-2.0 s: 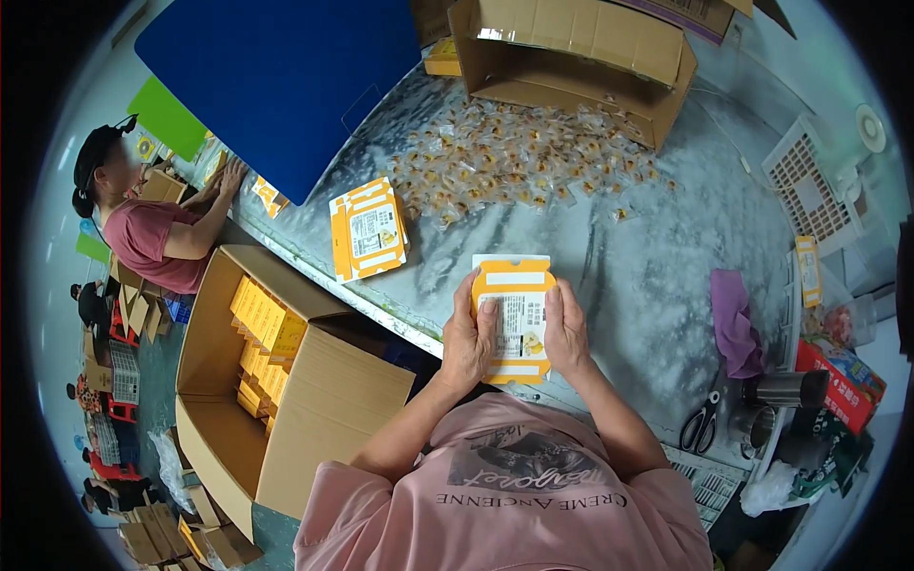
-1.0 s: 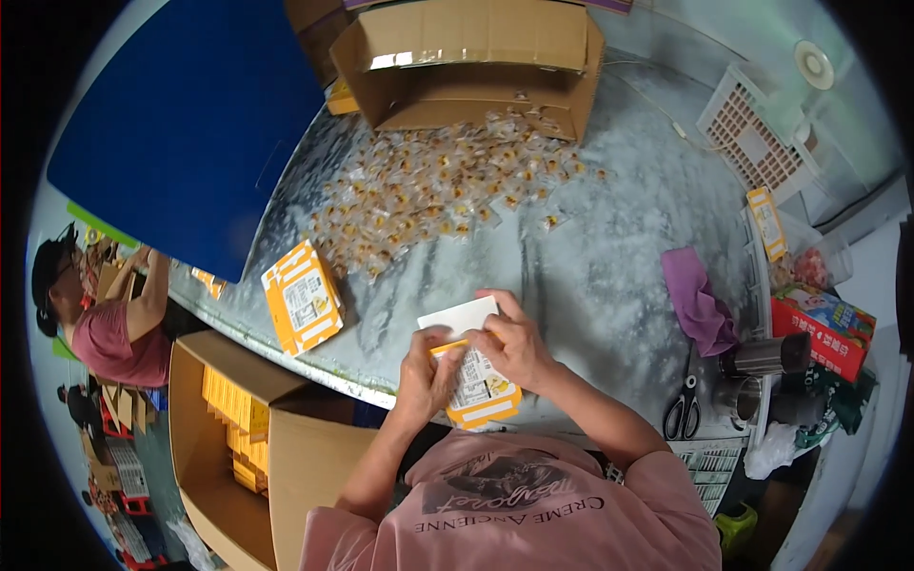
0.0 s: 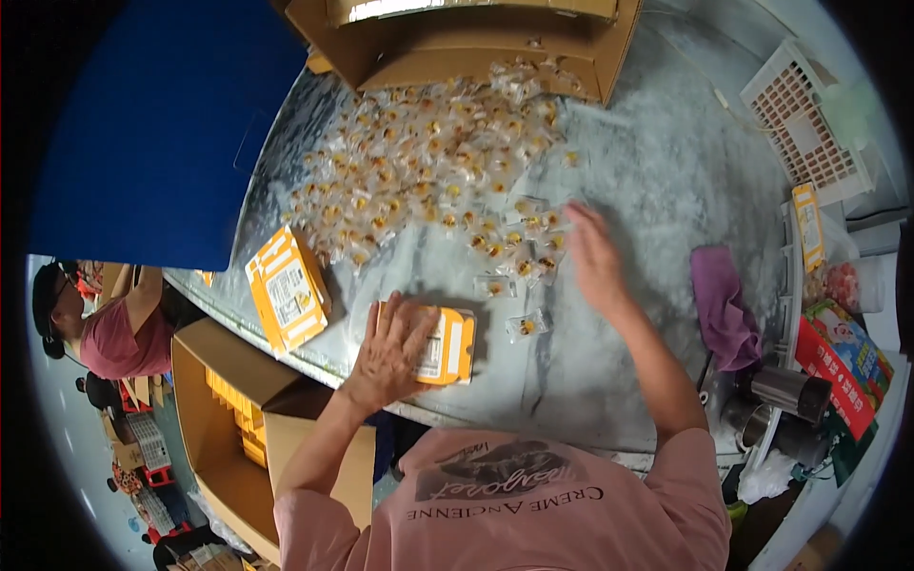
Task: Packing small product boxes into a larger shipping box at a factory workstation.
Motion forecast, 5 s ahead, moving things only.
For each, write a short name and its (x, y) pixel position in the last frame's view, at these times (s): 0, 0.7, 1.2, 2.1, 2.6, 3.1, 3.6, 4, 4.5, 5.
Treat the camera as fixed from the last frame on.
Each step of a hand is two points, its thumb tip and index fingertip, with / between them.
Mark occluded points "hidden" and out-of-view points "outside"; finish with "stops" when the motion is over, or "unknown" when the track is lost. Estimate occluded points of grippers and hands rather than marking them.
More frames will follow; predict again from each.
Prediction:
yellow product box: (424, 344) (411, 365) (410, 363) (412, 362) (411, 363) (438, 373) (455, 373) (451, 370) (443, 364) (442, 360)
bunch of wrapped candies: (524, 264) (511, 300) (511, 300) (538, 328) (569, 346) (562, 348) (523, 362) (509, 355) (508, 333) hidden
left hand: (436, 386)/(431, 312) (435, 398)/(397, 335) (436, 396)/(397, 333) (438, 394)/(400, 334) (438, 395)/(399, 336) (455, 405)/(434, 342) (470, 405)/(463, 341) (468, 402)/(457, 339) (467, 396)/(441, 333) (464, 394)/(437, 332)
right hand: (573, 236)/(567, 211) (537, 230)/(519, 208) (596, 296)/(595, 268) (533, 356)/(536, 317) (504, 358)/(499, 331) (595, 345)/(608, 285) (516, 400)/(520, 326) (509, 379)/(505, 335) (507, 344)/(507, 318) (491, 334)/(484, 320)

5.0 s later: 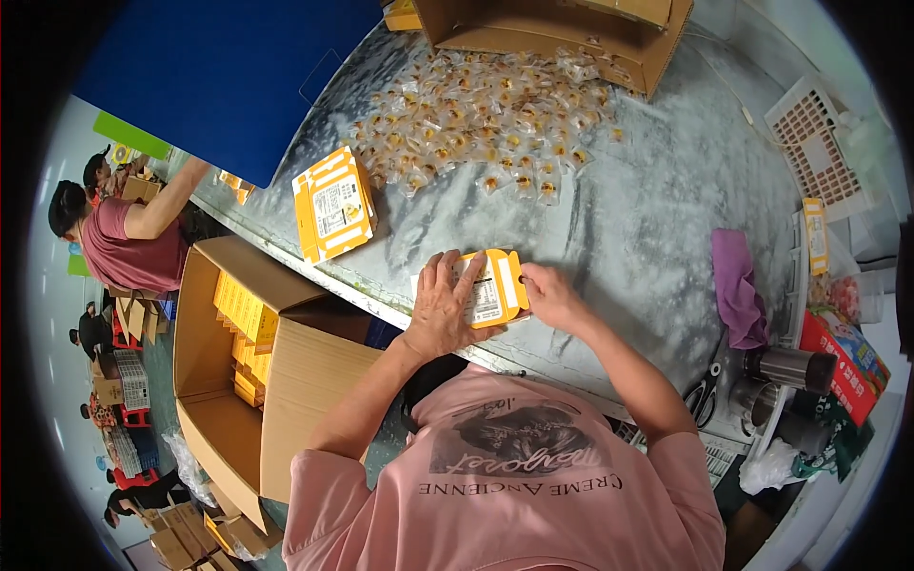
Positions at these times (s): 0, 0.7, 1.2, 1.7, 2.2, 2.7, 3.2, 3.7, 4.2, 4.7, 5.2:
yellow product box: (477, 291) (514, 254) (521, 293) (510, 309) (498, 298) (481, 302) (316, 336) (262, 381) (248, 381) (317, 371) (363, 287)
left hand: (494, 329)/(482, 255) (524, 299)/(471, 242) (485, 269)/(490, 261) (476, 275)/(480, 275) (475, 268)/(432, 235) (440, 286)/(421, 224) (309, 369)/(260, 300) (265, 399)/(241, 367) (266, 401)/(254, 366) (342, 386)/(284, 348) (248, 334)/(292, 298)
right hand: (527, 275)/(521, 262) (535, 276)/(564, 234) (564, 268)/(552, 261) (538, 281)/(537, 270) (524, 281)/(536, 240) (482, 297)/(466, 263) (334, 309)/(326, 336) (277, 380)/(264, 341) (273, 410)/(232, 334) (324, 391)/(305, 306) (374, 252)/(353, 265)

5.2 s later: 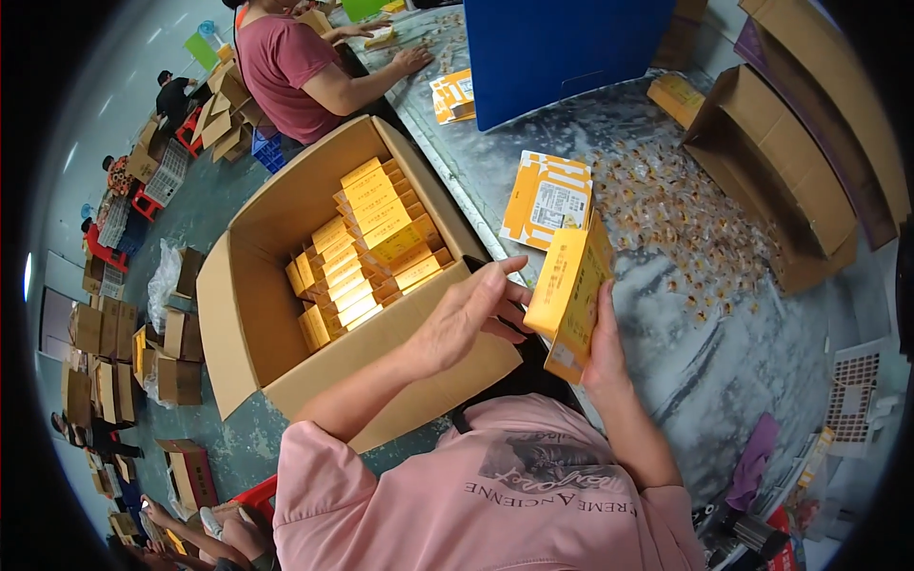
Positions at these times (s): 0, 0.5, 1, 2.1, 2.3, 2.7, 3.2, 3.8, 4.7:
yellow product box: (571, 297) (513, 272) (389, 242) (403, 244) stops
yellow product box: (548, 198) (548, 198) (548, 198) (552, 205) (553, 203) (586, 239) (622, 303) (608, 270) (560, 188)
left hand: (494, 266)/(522, 261) (490, 269)/(488, 239) (376, 262)/(372, 243) (521, 215)/(510, 212) (520, 202)/(508, 199) (540, 238)/(531, 227) (597, 313)/(578, 272) (588, 279)/(556, 251) (546, 196)/(516, 181)
right hand: (609, 281)/(569, 272) (559, 252)/(525, 245) (540, 272)/(531, 270) (564, 243)/(590, 218) (564, 241)/(592, 214) (600, 246)/(603, 241) (638, 319)/(674, 303) (624, 289)/(662, 266) (574, 193)/(607, 163)

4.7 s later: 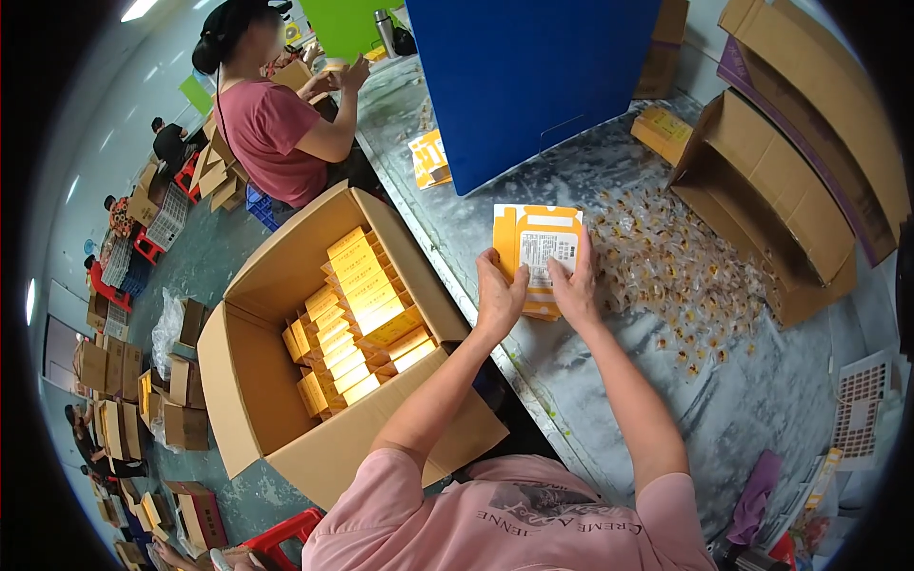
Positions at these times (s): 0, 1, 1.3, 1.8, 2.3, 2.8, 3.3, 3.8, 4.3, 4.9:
yellow product box: (538, 257) (618, 397) (628, 469) (612, 482) (621, 499) (635, 521) (632, 463) (627, 469) (635, 470) (571, 403)
left hand: (524, 267)/(495, 252) (592, 367)/(579, 353) (619, 420)/(614, 413) (621, 451)/(614, 434) (613, 498)/(612, 439) (617, 523)/(629, 484) (611, 444)/(608, 403) (612, 424)/(608, 429) (630, 442)/(628, 424) (523, 392)/(507, 364)
right hand: (553, 261)/(586, 226) (649, 405)/(663, 380) (665, 437)/(646, 447) (626, 475)/(621, 462) (622, 465)/(625, 449) (643, 510)/(640, 499) (656, 458)/(672, 428) (660, 448)/(660, 442) (647, 447)/(663, 431) (678, 357)/(705, 332)

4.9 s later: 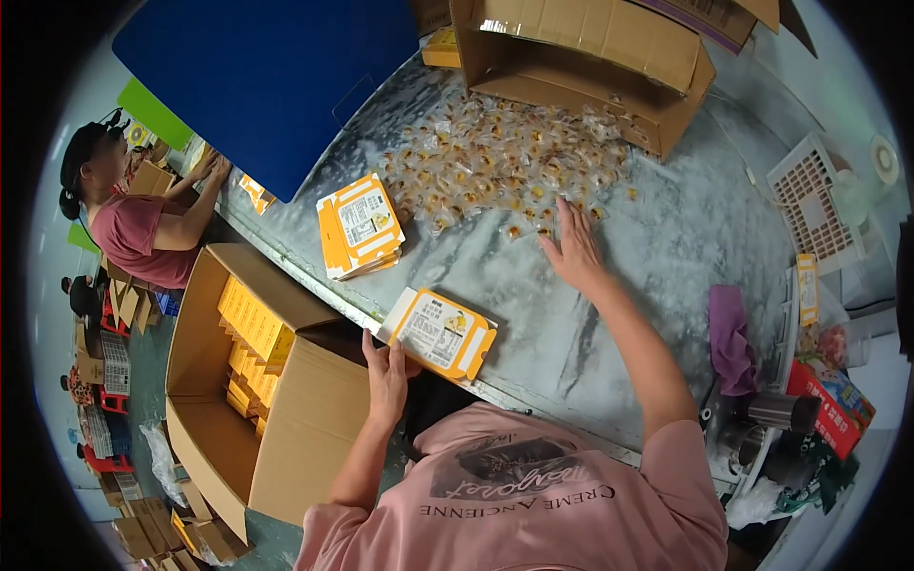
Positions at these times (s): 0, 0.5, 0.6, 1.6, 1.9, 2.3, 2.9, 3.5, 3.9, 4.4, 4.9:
yellow product box: (438, 333) (442, 341) (438, 343) (449, 346) (452, 342) (452, 341) (452, 340) (453, 345) (477, 306) (503, 318) (504, 321)
bunch of wrapped candies: (566, 221) (560, 251) (559, 258) (570, 305) (573, 300) (573, 303) (578, 306) (574, 327) (573, 318) (561, 325) (553, 311)
left hand: (394, 344)/(375, 326) (457, 398)/(458, 316) (450, 399)/(457, 319) (471, 386)/(457, 313) (469, 382)/(454, 309) (468, 381)/(453, 309) (469, 380)/(452, 307) (473, 382)/(456, 309) (488, 350)/(492, 274) (508, 362)/(521, 287) (505, 360)/(510, 286)
right hand: (543, 238)/(559, 199) (543, 266)/(544, 242) (541, 275)/(543, 246) (575, 220)/(577, 201) (607, 272)/(604, 251) (616, 283)/(608, 261) (572, 331)/(580, 297) (533, 255)/(533, 228) (555, 358)/(562, 296) (555, 350)/(575, 288) (553, 332)/(554, 306)

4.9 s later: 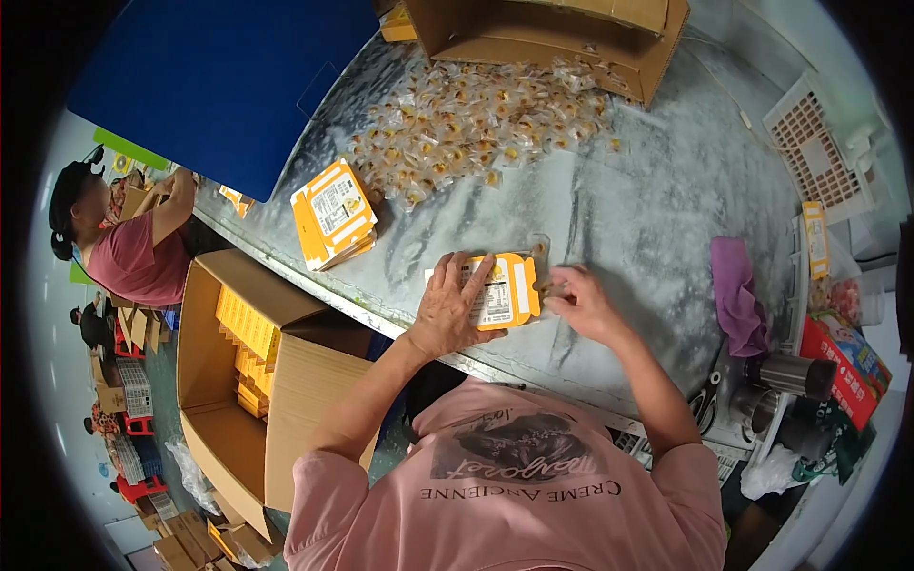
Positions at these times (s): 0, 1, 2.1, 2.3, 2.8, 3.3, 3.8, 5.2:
yellow product box: (488, 293) (518, 251) (504, 313) (496, 320) (466, 342) (393, 332) (307, 364) (290, 340)
left hand: (495, 333)/(490, 256) (528, 295)/(466, 242) (492, 298)/(475, 290) (494, 310)/(468, 296) (470, 354)/(423, 318) (365, 338)/(309, 305) (283, 395)/(256, 363) (303, 342)/(279, 324)
right hand: (544, 299)/(543, 271) (530, 282)/(574, 239) (509, 301)/(527, 284) (501, 309)/(519, 291) (496, 348)/(519, 282) (424, 315)/(426, 288) (305, 320)/(304, 333) (363, 230)/(366, 219)

